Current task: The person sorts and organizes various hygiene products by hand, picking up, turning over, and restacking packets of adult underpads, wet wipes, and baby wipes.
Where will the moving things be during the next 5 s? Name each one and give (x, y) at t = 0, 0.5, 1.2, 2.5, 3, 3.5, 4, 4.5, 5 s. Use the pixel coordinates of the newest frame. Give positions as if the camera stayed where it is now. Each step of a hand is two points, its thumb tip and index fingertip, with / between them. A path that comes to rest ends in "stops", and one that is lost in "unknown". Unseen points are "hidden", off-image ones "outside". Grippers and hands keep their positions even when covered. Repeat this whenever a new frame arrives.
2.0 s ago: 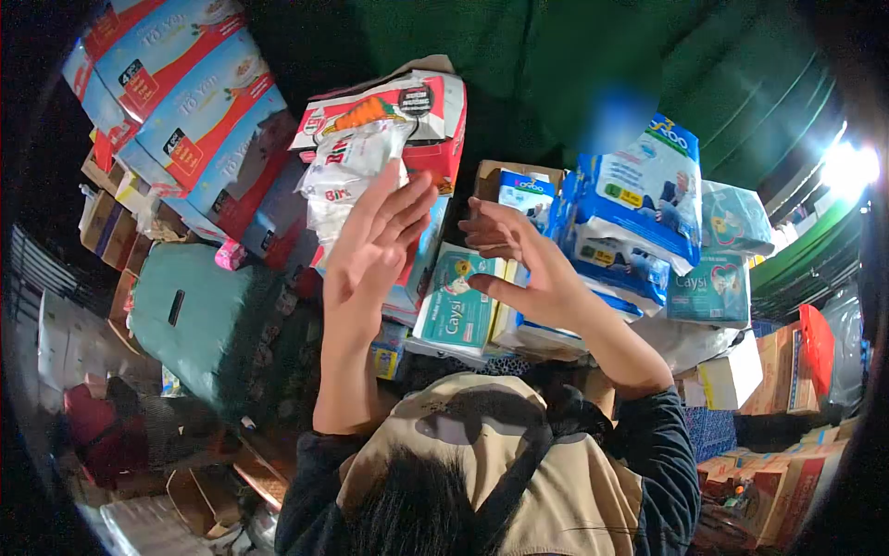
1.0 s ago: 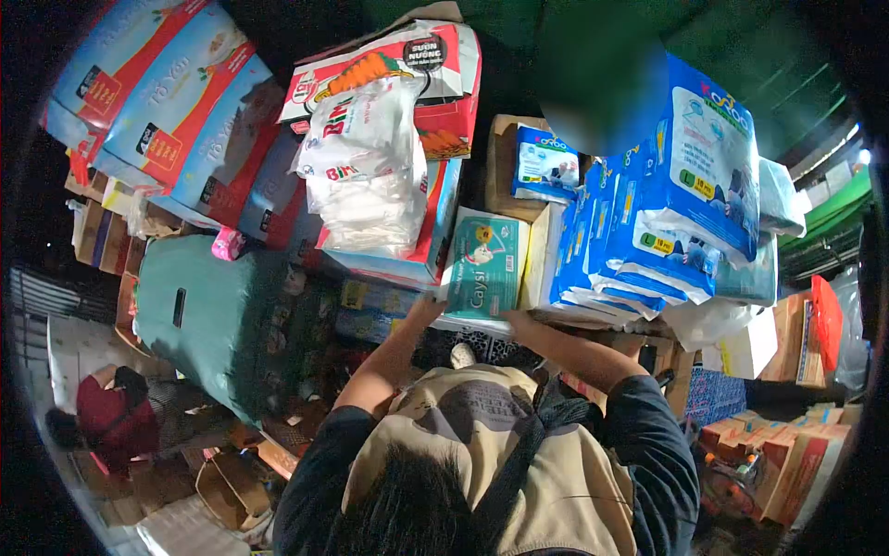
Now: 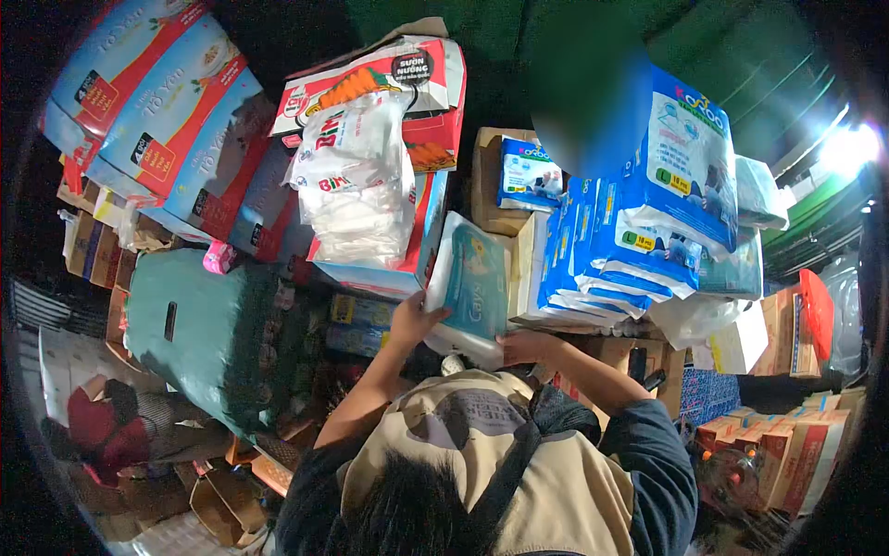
teal Caysi wipes pack: (469, 289) (473, 240) (497, 175) (769, 221) (787, 314) (761, 321) (742, 278) (733, 269) (735, 269)
left hand: (447, 312)/(431, 304) (428, 317)/(412, 296) (426, 316)/(390, 274) (716, 338)/(704, 281) (762, 351)/(767, 313) (743, 305)/(739, 268) (726, 284)/(704, 249) (709, 276)/(691, 243) (707, 275)/(703, 241)
right hand: (499, 337)/(492, 346) (498, 333)/(488, 320) (544, 303)/(546, 250) (738, 365)/(756, 306) (784, 365)/(781, 347) (779, 348)/(767, 334) (754, 307)/(747, 299) (744, 305)/(729, 304) (742, 305)/(727, 303)

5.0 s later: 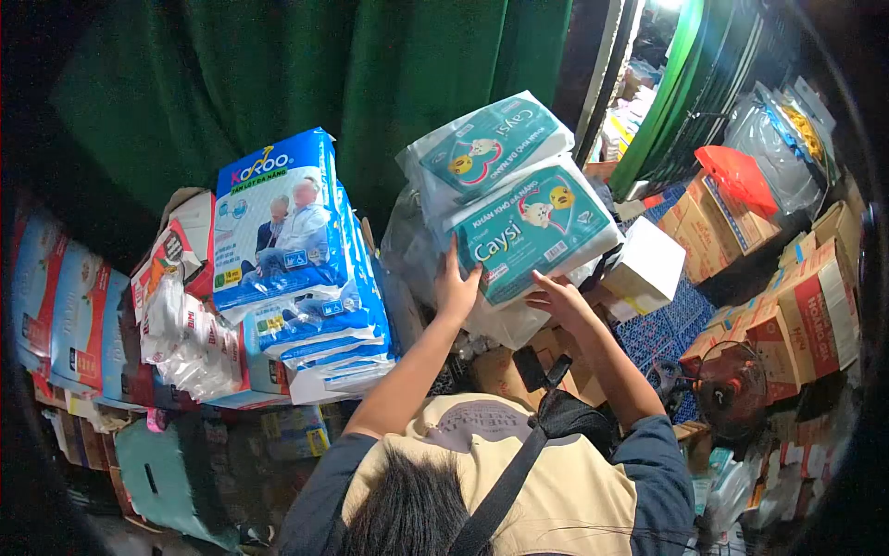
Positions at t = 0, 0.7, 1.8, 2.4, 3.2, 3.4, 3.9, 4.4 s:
teal Caysi wipes pack: (533, 229) (530, 231) (506, 240) stops
left hand: (478, 265)/(451, 236) (479, 271)/(453, 237) (415, 318)/(437, 275) (419, 312)/(431, 271) (413, 336)/(422, 300) (391, 339)/(412, 307) (389, 349)/(399, 317) (375, 353)/(389, 320)
right hand: (537, 273)/(529, 276) (538, 304)/(529, 305) (528, 366)/(529, 376) (529, 363)/(530, 373) (521, 370)/(522, 378) (519, 372)/(521, 380) (515, 368)/(517, 374) (509, 365)/(511, 372)

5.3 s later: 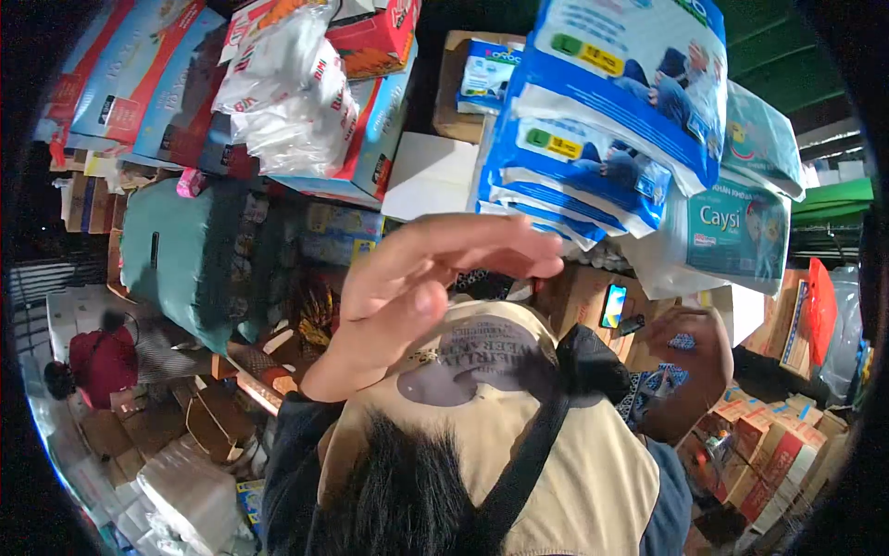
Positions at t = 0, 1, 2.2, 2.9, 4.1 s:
left hand: (439, 302)/(518, 210) (141, 274)/(160, 177) (173, 190)/(171, 182) (172, 110)/(177, 110) (240, 114)/(234, 75)
right hand: (652, 348)/(655, 344) (299, 195)/(299, 111) (297, 145)/(296, 134) (276, 75)/(288, 59) (265, 116)/(288, 34)

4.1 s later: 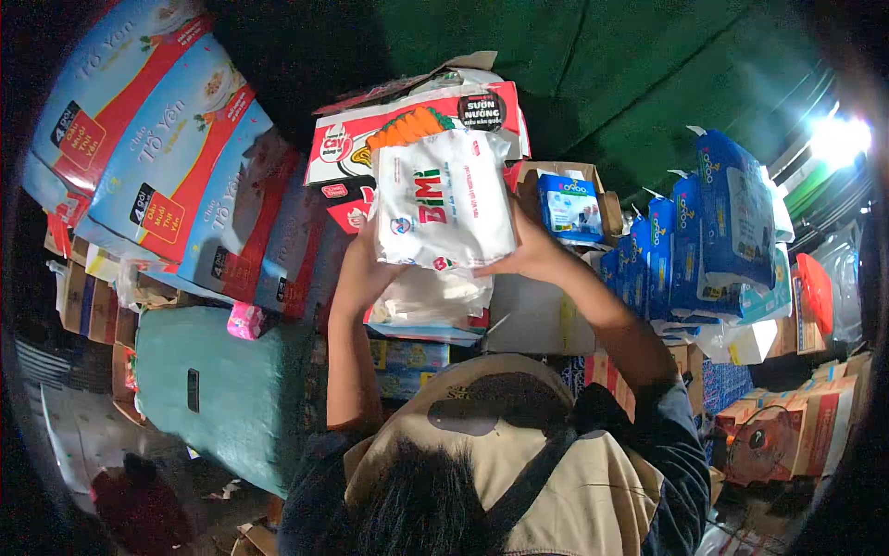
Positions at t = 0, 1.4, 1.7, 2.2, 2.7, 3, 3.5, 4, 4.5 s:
single white BiMi pack: (443, 199) (545, 293) (540, 296) (530, 310) (527, 314) (525, 315) (535, 321) stops
bunch of white BiMi packs: (433, 281) (433, 281) (433, 281) (433, 281) (433, 281) (433, 281) (433, 281) (433, 281) (428, 236)
left hand: (408, 265)/(389, 211) (516, 335)/(515, 306) (523, 330)/(520, 300) (519, 344)/(517, 312) (507, 355)/(517, 330) (503, 355)/(516, 329) (532, 358)/(535, 322) (401, 320)/(366, 215) (373, 288)/(362, 211)
right hand: (475, 276)/(488, 180) (573, 314)/(568, 281) (551, 330)/(562, 290) (553, 345)/(557, 310) (545, 366)/(538, 337) (541, 369)/(537, 338) (530, 326)/(522, 314) (488, 291)/(498, 207) (495, 275)/(495, 188)

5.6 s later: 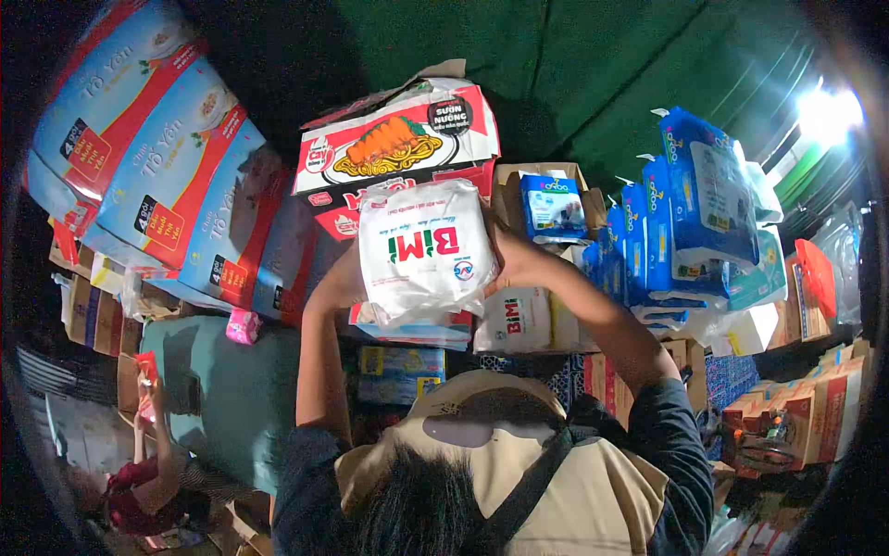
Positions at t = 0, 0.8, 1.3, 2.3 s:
bunch of white BiMi packs: (425, 250) (515, 297) (524, 302) (515, 284)
left hand: (404, 293)/(388, 227) (502, 342)/(478, 294) (489, 339)/(488, 318) (498, 322)/(498, 306)
right hand: (481, 306)/(472, 204) (561, 337)/(563, 262) (562, 334)/(565, 272) (551, 308)/(553, 269)

